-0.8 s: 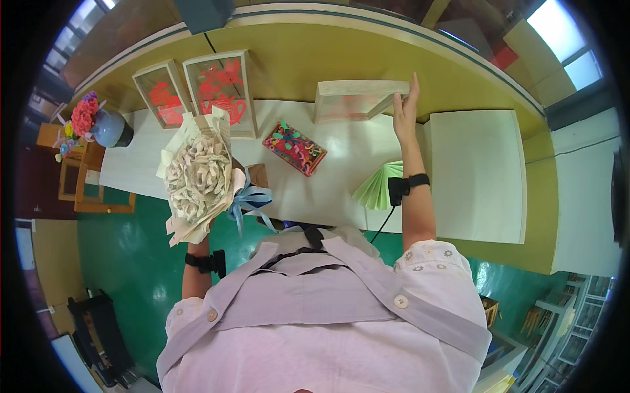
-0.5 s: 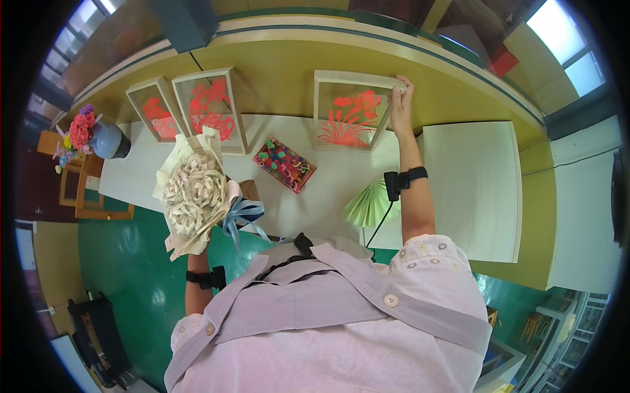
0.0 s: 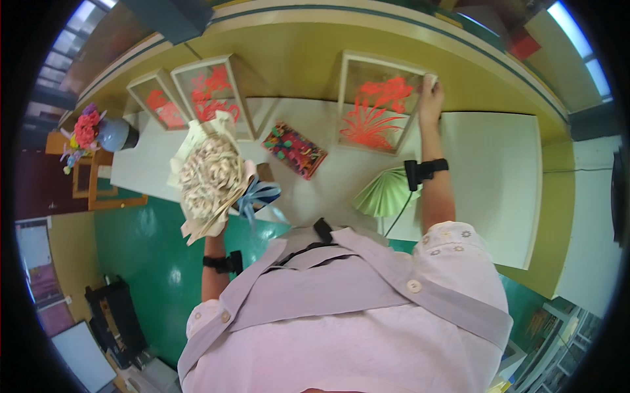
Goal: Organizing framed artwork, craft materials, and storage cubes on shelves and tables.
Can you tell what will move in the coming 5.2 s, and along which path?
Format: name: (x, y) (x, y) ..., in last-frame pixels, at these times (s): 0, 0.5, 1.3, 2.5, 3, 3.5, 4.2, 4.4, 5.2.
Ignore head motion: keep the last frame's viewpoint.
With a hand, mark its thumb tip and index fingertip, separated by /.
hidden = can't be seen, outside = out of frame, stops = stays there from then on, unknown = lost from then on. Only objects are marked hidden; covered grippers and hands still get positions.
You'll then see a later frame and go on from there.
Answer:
paper flower bouquet with blue ribbon: (213, 178) (187, 192) (180, 217) (185, 225) (233, 200) (283, 115) stops
colorful clay craft board: (294, 150) (294, 150) (281, 171) (253, 170) stops
green folded paper fan: (384, 193) (384, 193) (384, 193) (384, 193) (384, 193) (384, 193) (384, 193) (384, 193) (384, 170)
left hand: (225, 200)/(222, 195) (211, 205)/(209, 201) (202, 221)/(196, 214) (196, 231)/(188, 226) (229, 187)/(224, 175) (216, 148)/(201, 134) (179, 179)/(175, 173) (214, 181)/(219, 172) (356, 183)/(359, 162)
right hand: (423, 70)/(423, 71) (382, 98)/(394, 88) (295, 159)/(282, 157) (247, 162)/(246, 149) (285, 199)/(275, 158) (303, 119)/(310, 92) (310, 134)/(312, 113) (316, 140)/(318, 120) (402, 169)/(411, 161)

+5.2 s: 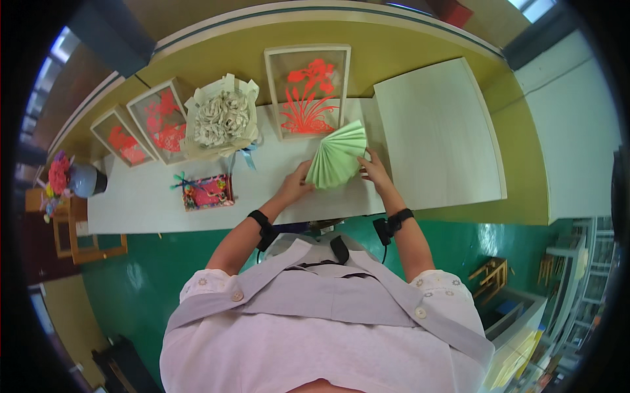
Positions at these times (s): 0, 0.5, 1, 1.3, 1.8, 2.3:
green folded paper fan: (337, 156) (325, 140) (325, 142) (323, 143) hidden hidden
left hand: (314, 181)/(312, 160) (290, 134)/(287, 134) (272, 161)/(269, 154) (261, 226)/(269, 227) (249, 360)/(251, 356) outside
right hand: (359, 154)/(368, 146) (349, 143)/(351, 131) (359, 143)/(361, 124) (318, 166)/(314, 166) (228, 352)/(229, 351) outside

